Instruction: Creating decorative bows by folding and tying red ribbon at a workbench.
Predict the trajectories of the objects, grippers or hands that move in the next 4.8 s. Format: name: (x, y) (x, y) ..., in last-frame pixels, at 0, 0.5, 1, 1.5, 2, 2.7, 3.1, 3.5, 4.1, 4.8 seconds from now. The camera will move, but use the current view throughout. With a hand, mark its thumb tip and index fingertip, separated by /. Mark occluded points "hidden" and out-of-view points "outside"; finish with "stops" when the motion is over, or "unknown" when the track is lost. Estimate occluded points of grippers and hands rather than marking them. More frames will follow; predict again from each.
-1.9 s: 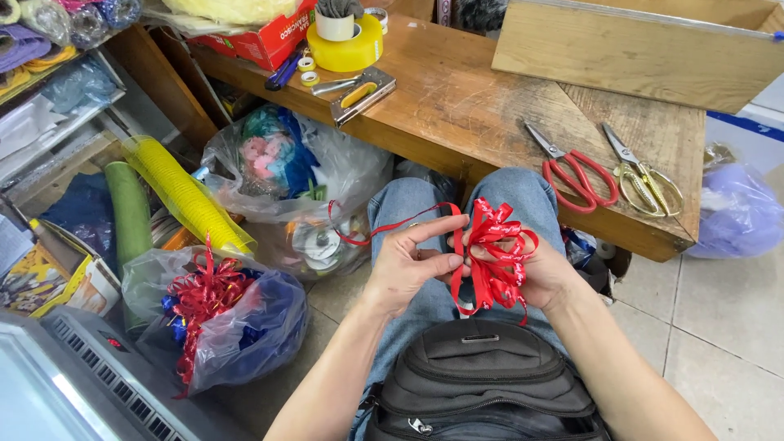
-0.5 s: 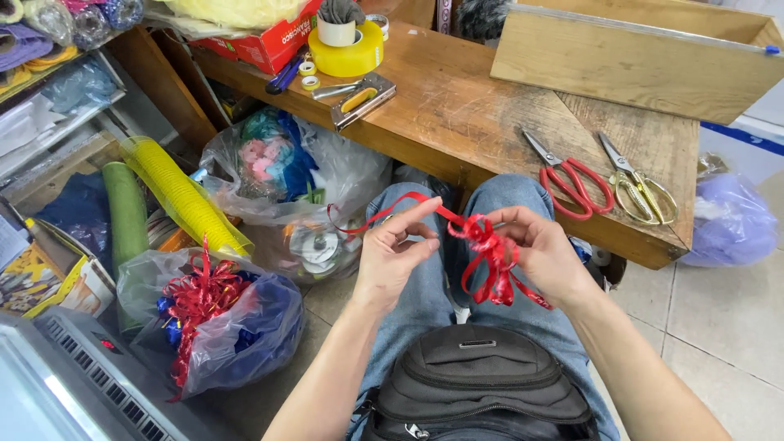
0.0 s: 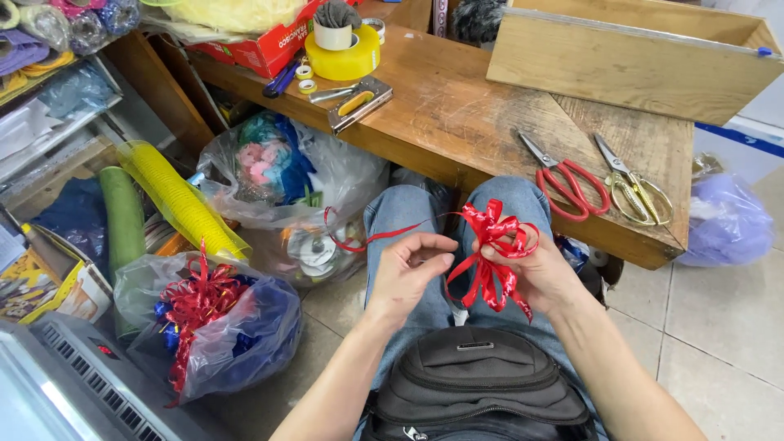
red ribbon bow: (492, 250) (482, 251) (473, 250) (485, 242) (478, 244) (483, 237) (484, 237) (485, 229) (463, 213) (531, 159)
left hand: (453, 257)/(451, 239) (482, 256)/(461, 241) (492, 271)/(468, 240) (469, 258)/(467, 240) (471, 255)/(470, 246) (481, 252)/(468, 248) (477, 251)/(473, 243) (480, 239)/(473, 239) (470, 219)/(463, 216) (545, 166)/(539, 165)
right hand: (482, 254)/(485, 231) (472, 248)/(483, 228) (468, 251)/(481, 226) (470, 251)/(487, 231) (469, 252)/(488, 221) (476, 249)/(496, 226) (476, 247)/(496, 227) (475, 238)/(496, 223) (578, 272)/(587, 270) (581, 161)/(581, 171)

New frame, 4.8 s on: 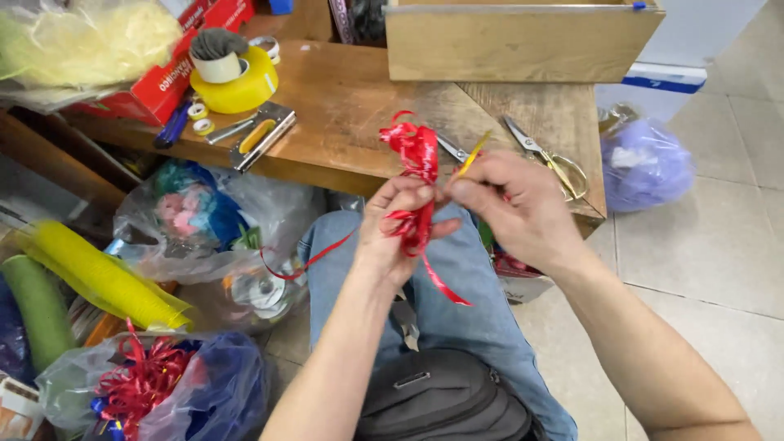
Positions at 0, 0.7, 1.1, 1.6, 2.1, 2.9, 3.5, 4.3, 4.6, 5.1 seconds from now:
red ribbon bow: (415, 184) (335, 203) (338, 197) (326, 195) (318, 205) (314, 245) (321, 254) (339, 258) (342, 259) (350, 240)
gold twist tie: (469, 159) (397, 207) (398, 204) (388, 215) (370, 210) (365, 199) (394, 205) (373, 237) (369, 241) (361, 232)
red-handled scissors: (456, 152) (476, 165) (474, 165) (473, 166) (455, 147) stops
left hand: (430, 189)/(426, 187) (342, 203)/(341, 201) (347, 202)/(345, 196) (340, 209)/(359, 232) (330, 209)/(323, 208) (324, 249)/(323, 246) (332, 254)/(333, 254) (350, 258)/(349, 257) (353, 259)/(351, 261) (355, 263)/(354, 260)
right hand: (453, 186)/(456, 195) (480, 183)/(485, 184) unknown

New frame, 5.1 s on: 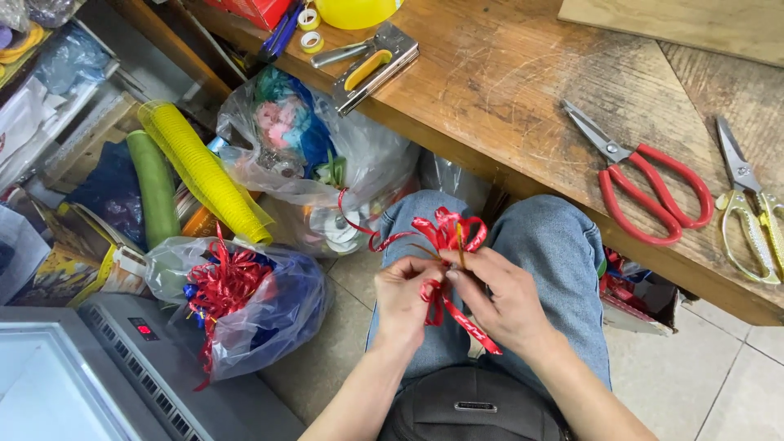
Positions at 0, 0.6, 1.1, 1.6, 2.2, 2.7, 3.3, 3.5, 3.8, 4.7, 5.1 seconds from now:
red ribbon bow: (445, 255) (449, 254) (447, 256) (437, 260) (438, 258) (443, 273) (473, 238) (491, 249) (522, 244) (537, 251) (522, 243)
gold twist tie: (461, 250) (469, 282) (489, 264) (495, 247) (499, 235) (526, 264) (510, 210) (512, 205) (593, 184) (535, 194) (499, 203)
left hand: (441, 273)/(441, 270) (449, 275)/(449, 269) (456, 271)/(453, 266) (459, 277)/(465, 256) (459, 263)/(463, 258) (473, 279)/(476, 272) (473, 254)/(482, 244) (489, 251)/(487, 261) (469, 292)/(483, 285) (490, 244)/(512, 238) (490, 254)/(497, 248)
right hand: (449, 275)/(443, 259) (455, 268)/(447, 260) (467, 264)/(459, 258) (474, 254)/(463, 258) (487, 268)/(481, 251) (487, 270)/(481, 272) (491, 230)/(484, 236) (491, 224)/(493, 233) (555, 197)/(549, 198) (516, 232)/(522, 228) (508, 238)/(489, 228)

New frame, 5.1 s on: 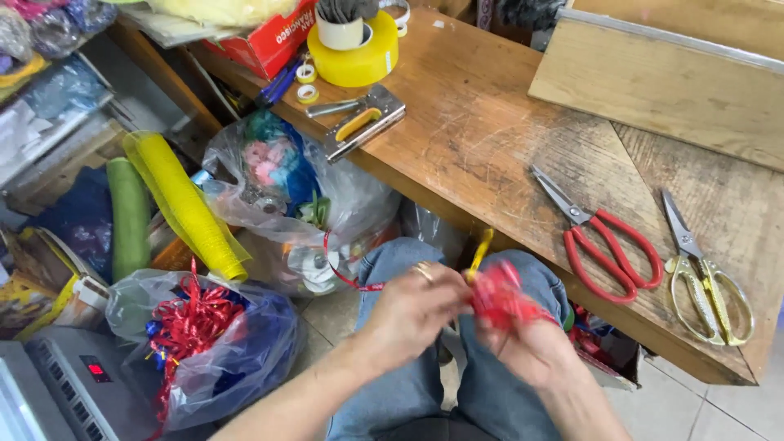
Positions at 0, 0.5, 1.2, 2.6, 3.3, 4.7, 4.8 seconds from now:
red ribbon bow: (500, 296) (469, 302) (458, 281) (455, 266) (463, 284) (463, 294) (463, 286)
gold twist tie: (479, 257) (480, 301) hidden (488, 273) hidden (480, 296) (480, 295)
left hand: (471, 306)/(477, 301) (475, 304)/(475, 296) (467, 297)/(459, 287) (450, 267)/(451, 259) (460, 283)/(458, 276) (471, 301)/(460, 287) (467, 292)/(461, 285)
right hand: (487, 289)/(469, 279) (473, 293)/(460, 289) (496, 275)/(493, 262) (532, 295)/(505, 271) (508, 299)/(503, 295) (479, 279)/(478, 281) (478, 285)/(477, 285)

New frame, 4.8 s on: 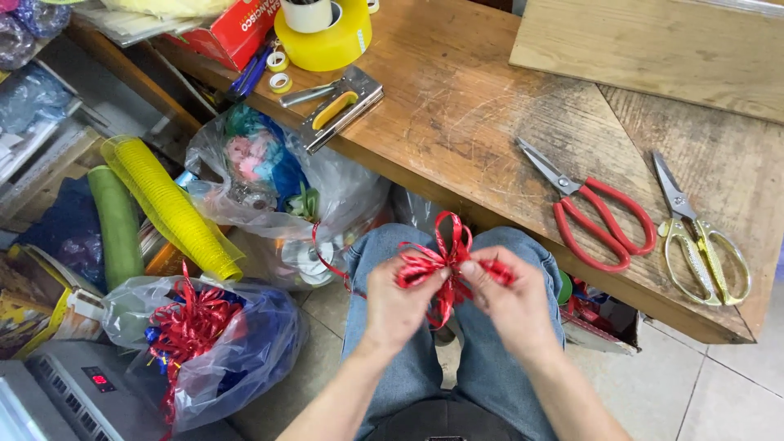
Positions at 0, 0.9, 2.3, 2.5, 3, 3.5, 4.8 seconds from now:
gold twist tie: (465, 275) (464, 272) (457, 270) (459, 266) (473, 264) (467, 281) (442, 265)
left hand: (452, 273)/(446, 266) (447, 277)/(439, 263) (440, 268)/(438, 261) (439, 263)/(438, 260) (440, 270)/(436, 262) (458, 284)/(450, 285) (434, 273)/(428, 260)
right hand: (463, 265)/(463, 265) (450, 292)/(450, 249) (477, 290)/(465, 242) (478, 298)/(473, 236) (489, 277)/(495, 226) (466, 266)/(468, 246) (529, 256)/(519, 221)

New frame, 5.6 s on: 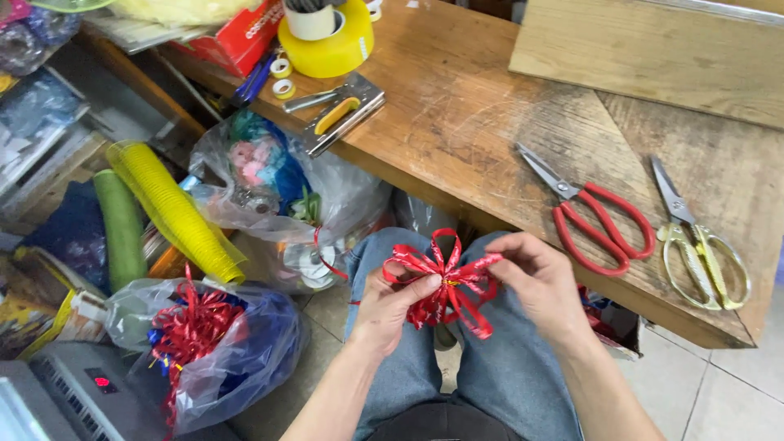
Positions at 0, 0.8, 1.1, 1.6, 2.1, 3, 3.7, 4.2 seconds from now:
red ribbon bow: (443, 282) (439, 268) (470, 268) (483, 260) (492, 246) (484, 251) (527, 226) (529, 247)
gold twist tie: (451, 283) (482, 238) (517, 241) (516, 214) (524, 214) (519, 210) (580, 193) (567, 236)
left hand: (444, 279)/(437, 269) (433, 268)/(429, 262) (457, 273)/(454, 266) (448, 260)/(444, 258) (450, 284)/(448, 259) (451, 280)/(442, 262) (411, 288)/(410, 270) (418, 280)/(433, 268)
right hand: (484, 263)/(485, 247) (509, 253)/(518, 236) (474, 272)/(472, 257) (488, 248)/(485, 258) (496, 238)/(496, 243) (478, 242)/(478, 243) (538, 213)/(528, 209) (545, 240)/(533, 228)

